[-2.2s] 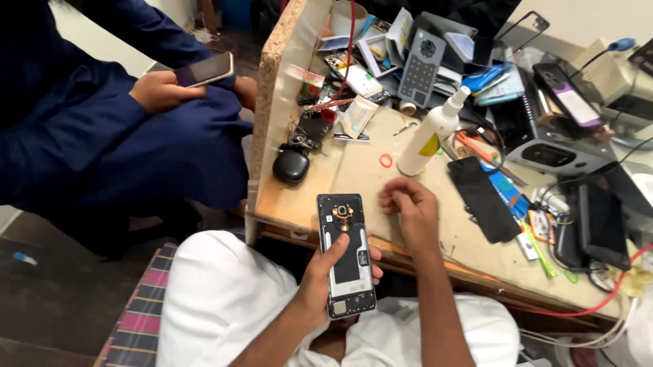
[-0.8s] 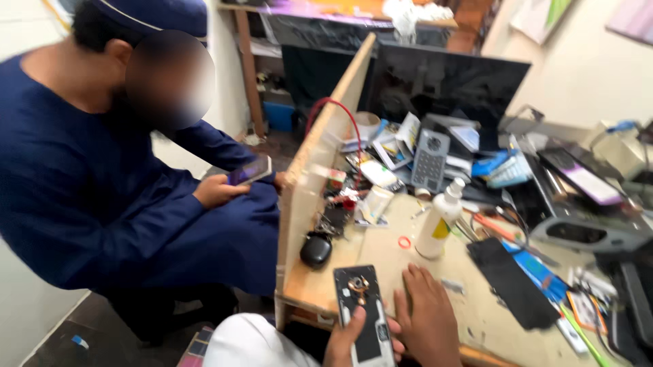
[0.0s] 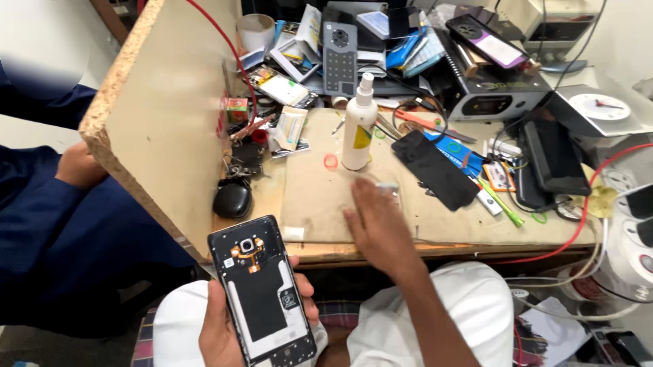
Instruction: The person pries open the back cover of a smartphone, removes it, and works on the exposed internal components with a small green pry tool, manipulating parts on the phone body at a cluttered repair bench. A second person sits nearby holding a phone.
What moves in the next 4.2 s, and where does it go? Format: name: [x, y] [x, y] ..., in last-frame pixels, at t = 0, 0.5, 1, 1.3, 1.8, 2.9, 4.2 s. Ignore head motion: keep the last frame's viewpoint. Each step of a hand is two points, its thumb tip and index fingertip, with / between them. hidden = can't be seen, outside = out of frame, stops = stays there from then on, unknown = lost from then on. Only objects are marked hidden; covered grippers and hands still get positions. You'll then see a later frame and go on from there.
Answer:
smartphone with back cover removed: [261, 294] [290, 280] [332, 218] [345, 204] [332, 203] [333, 197] [345, 193]
small green screwdriver tool: [501, 204] [501, 204] [501, 204] hidden hidden [516, 204] [411, 166]
black phone screen panel: [435, 169] [435, 169] [435, 169] [431, 156] [420, 161] [421, 135] [421, 135]
small silver metal piece: [387, 189] [451, 197] [450, 197] [447, 190] hidden hidden hidden
left hand: [208, 280]/[292, 258] [242, 259]/[314, 243] [302, 193]/[348, 199] [333, 180]/[365, 185] [302, 181]/[353, 173] [339, 188]/[296, 166] [366, 242]/[383, 189]
right hand: [348, 210]/[360, 182] [348, 219]/[360, 187] [448, 202]/[454, 175] [452, 199]/[456, 179] [461, 175]/[463, 169] [523, 214]/[532, 205] [416, 171]/[420, 153]

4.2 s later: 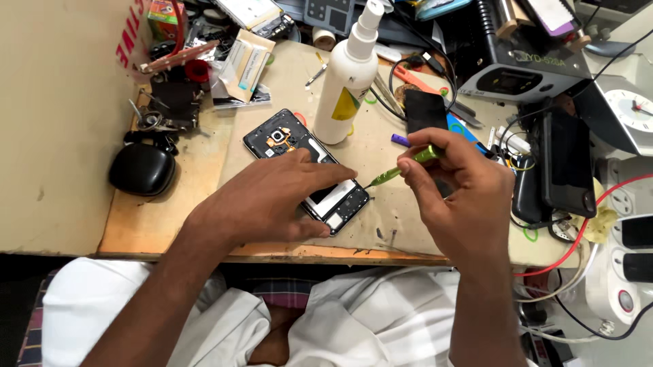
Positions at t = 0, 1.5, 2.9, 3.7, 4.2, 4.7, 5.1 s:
small green screwdriver tool: [402, 168] [376, 186] [374, 185] [402, 186] [422, 200] [406, 198] [395, 197]
left hand: [323, 238]/[355, 173] [330, 236]/[347, 175] [332, 232]/[345, 178] [359, 185]/[360, 183] [345, 187]/[350, 180] [265, 183]/[257, 179] [258, 183]/[259, 180]
right hand: [403, 161]/[414, 138] [379, 182]/[395, 165] [393, 177]/[382, 156] [389, 169]/[383, 148] [402, 179]/[396, 158] [389, 173]/[384, 148] [382, 163]/[400, 154]

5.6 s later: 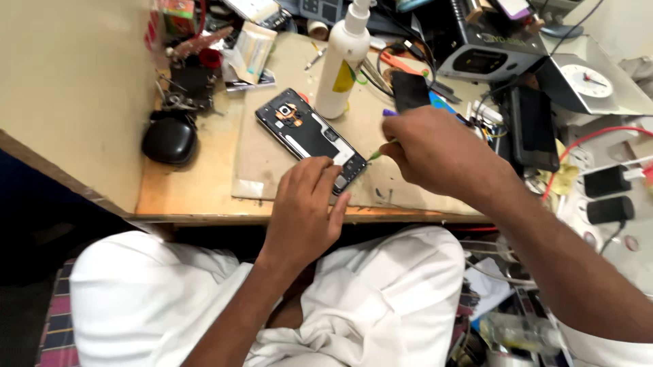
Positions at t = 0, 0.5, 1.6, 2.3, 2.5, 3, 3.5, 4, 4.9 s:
smartphone with back cover removed: [311, 141] [313, 140] [312, 140] [301, 136] [299, 134] [298, 132] [312, 141] stops
small green screwdriver tool: [379, 153] [385, 146] [390, 143] [410, 154] [407, 153] [392, 163] [389, 155] [404, 136] [388, 137]
left hand: [344, 199]/[335, 170] [346, 196]/[334, 172] [343, 196]/[333, 172] [352, 165]/[354, 161] [357, 157]/[357, 156] [360, 166]/[358, 158] [270, 153]/[262, 151] [290, 169]/[287, 159] [319, 197]/[311, 185]
right hand: [383, 151]/[395, 148] [382, 136]/[384, 125] [385, 148]/[384, 121] [411, 157]/[419, 149] [406, 157]/[413, 150] [405, 151]/[415, 145] [386, 161]/[398, 158] [411, 145]/[415, 151] [376, 130]/[390, 134]

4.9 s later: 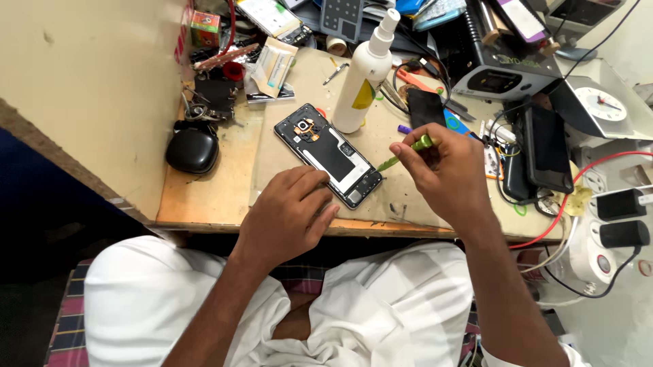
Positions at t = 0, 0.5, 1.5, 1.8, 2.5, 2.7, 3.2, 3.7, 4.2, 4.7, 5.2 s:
smartphone with back cover removed: [329, 156] [328, 156] [328, 154] [317, 144] [327, 152] [328, 154] [328, 155] [323, 149] [310, 143] [297, 122] [298, 126]
small green screwdriver tool: [404, 154] [402, 155] [377, 165] [379, 165] [382, 163] [387, 166] [385, 162] [406, 159] [420, 164] [414, 159] [409, 154]
left hand: [334, 211]/[326, 199] [333, 209]/[327, 197] [349, 187]/[346, 175] [382, 171]/[384, 158] [367, 214]/[364, 202] [362, 224]/[359, 218] [358, 225]/[357, 218] [361, 188]/[360, 172] [347, 179]/[351, 174] [351, 155]/[350, 145] [355, 170]/[350, 156]
right hand: [393, 147]/[406, 151] [391, 147]/[406, 152] [365, 153]/[384, 143] [371, 143]/[373, 107] [389, 153]/[379, 137] [389, 160]/[394, 146] [388, 169]/[378, 150] [401, 164]/[402, 151] [420, 167]/[423, 162] unknown

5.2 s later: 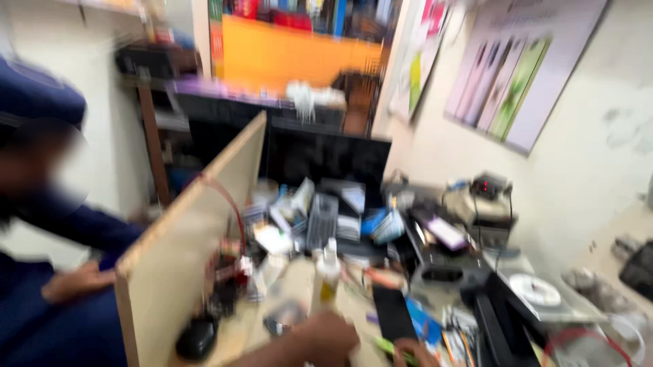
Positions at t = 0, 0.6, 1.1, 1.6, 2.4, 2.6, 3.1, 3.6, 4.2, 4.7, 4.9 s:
smartphone with back cover removed: [289, 324] [314, 347] [314, 347] [310, 348] [308, 347] [308, 347] [303, 340] [301, 337] [299, 335] [306, 347] [307, 347]
small green screwdriver tool: [395, 351] [403, 354] [404, 355] [388, 366] [373, 362] [372, 363] hidden hidden [360, 362] [365, 359] [367, 365]
left hand: outside/[335, 353] [273, 358]/[268, 353] [266, 356]/[268, 350] outside outside outside [355, 366]/[359, 359] outside/[359, 364] outside/[365, 355] outside/[341, 357] outside/[340, 366]
right hand: [400, 345]/[405, 338] [406, 353]/[408, 351] [406, 354]/[409, 352] [387, 358]/[388, 350] [368, 358]/[367, 349] [364, 358]/[365, 350] [343, 328]/[367, 351] [336, 337]/[349, 345] [353, 331]/[363, 319] [358, 361]/[352, 339] [365, 354]/[372, 351]

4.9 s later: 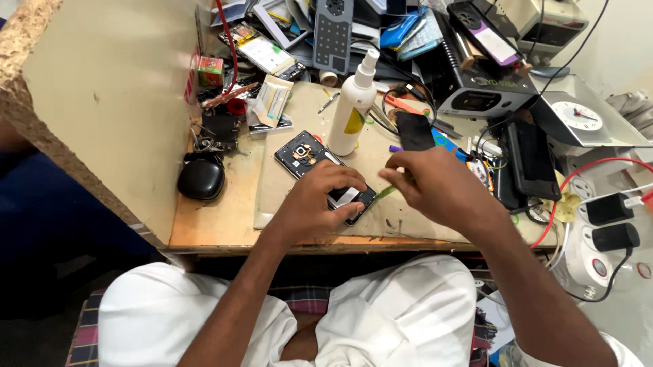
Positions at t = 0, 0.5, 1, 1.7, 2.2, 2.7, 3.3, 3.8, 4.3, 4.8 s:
smartphone with back cover removed: [324, 176] [325, 176] [324, 177] [325, 177] [326, 176] [319, 171] [319, 170] [314, 167] [326, 178] [325, 177]
small green screwdriver tool: [389, 190] [398, 183] [401, 183] [386, 185] [374, 192] hidden hidden hidden [368, 190] [372, 187]
left hand: [360, 210]/[362, 192] [356, 216]/[362, 198] [343, 207]/[362, 190] [339, 202]/[358, 190] [343, 203]/[359, 192] [361, 201]/[368, 190] [364, 201]/[373, 184] [376, 195]/[370, 182] [346, 191]/[345, 173] [346, 200]/[350, 188]
right hand: [388, 180]/[394, 177] [383, 192]/[382, 171] [395, 179]/[391, 163] [379, 182]/[374, 163] [374, 184]/[369, 165] [347, 162]/[370, 166] [348, 161]/[355, 147] [360, 158]/[367, 151] [368, 172]/[375, 152] [377, 192]/[357, 174]

